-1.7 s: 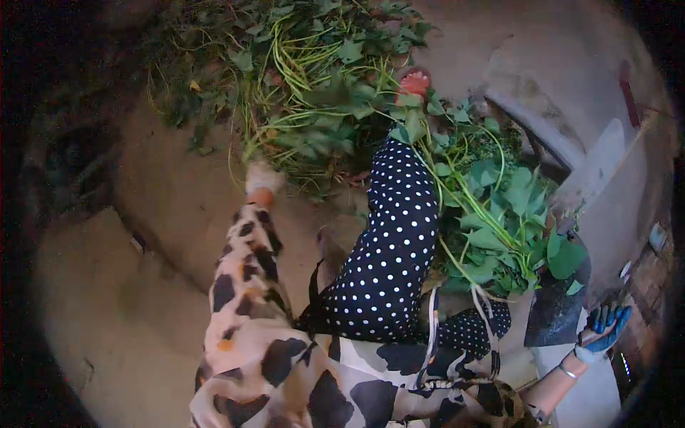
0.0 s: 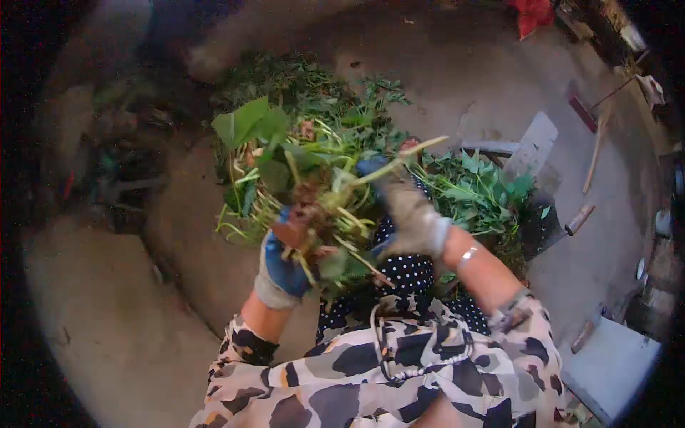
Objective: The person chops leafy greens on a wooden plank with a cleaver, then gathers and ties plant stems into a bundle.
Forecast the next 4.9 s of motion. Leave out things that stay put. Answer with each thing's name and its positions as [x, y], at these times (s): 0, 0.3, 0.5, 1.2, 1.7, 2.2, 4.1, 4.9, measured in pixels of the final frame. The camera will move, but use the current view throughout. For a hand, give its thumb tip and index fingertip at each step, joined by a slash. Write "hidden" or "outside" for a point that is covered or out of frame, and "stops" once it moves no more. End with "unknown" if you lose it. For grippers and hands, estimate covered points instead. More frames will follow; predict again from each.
bundle of leafy vine stems: [302, 198] [338, 195] [401, 197] [418, 189] [291, 55] [403, 151] [428, 224] [431, 210]
left hand: [284, 220]/[301, 201] [327, 214]/[360, 222] [376, 277]/[379, 231] [417, 237]/[412, 201] [225, 21]/outside [416, 200]/[408, 169] [420, 223]/[413, 193] [409, 259]/[417, 224]
right hand: [367, 249]/[363, 178] [387, 198]/[366, 191] [467, 176]/[448, 156] [461, 194]/[451, 161] [512, 220]/[505, 205] [505, 221]/[504, 185] [625, 160]/[598, 134] [561, 166]/[559, 168]

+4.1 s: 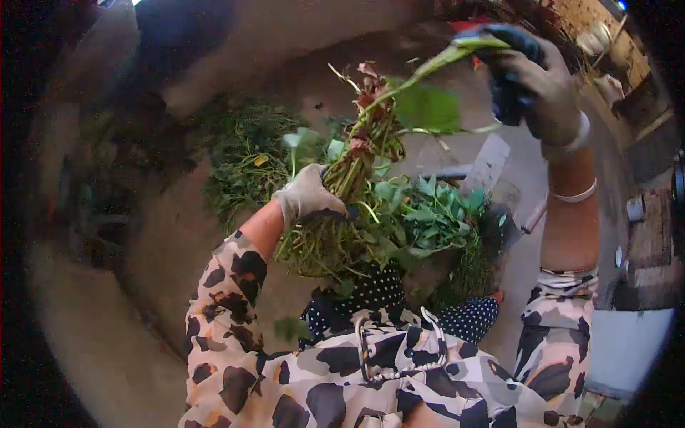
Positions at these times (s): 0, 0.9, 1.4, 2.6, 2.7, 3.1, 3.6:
bundle of leafy vine stems: [342, 193] [369, 213] [288, 181] [329, 190] [332, 199] [328, 199] [365, 208]
left hand: [350, 214]/[344, 190] [345, 255]/[351, 221] [298, 189]/[296, 175] [326, 223]/[331, 200] [323, 235]/[327, 217] [316, 240]/[323, 217] [377, 247]/[365, 213]
right hand: [506, 53]/[476, 51] [503, 157]/[502, 161] [609, 90]/[598, 73] [521, 144]/[484, 108] [490, 143]/[472, 123] [379, 217]/[378, 194] [403, 187]/[385, 177]

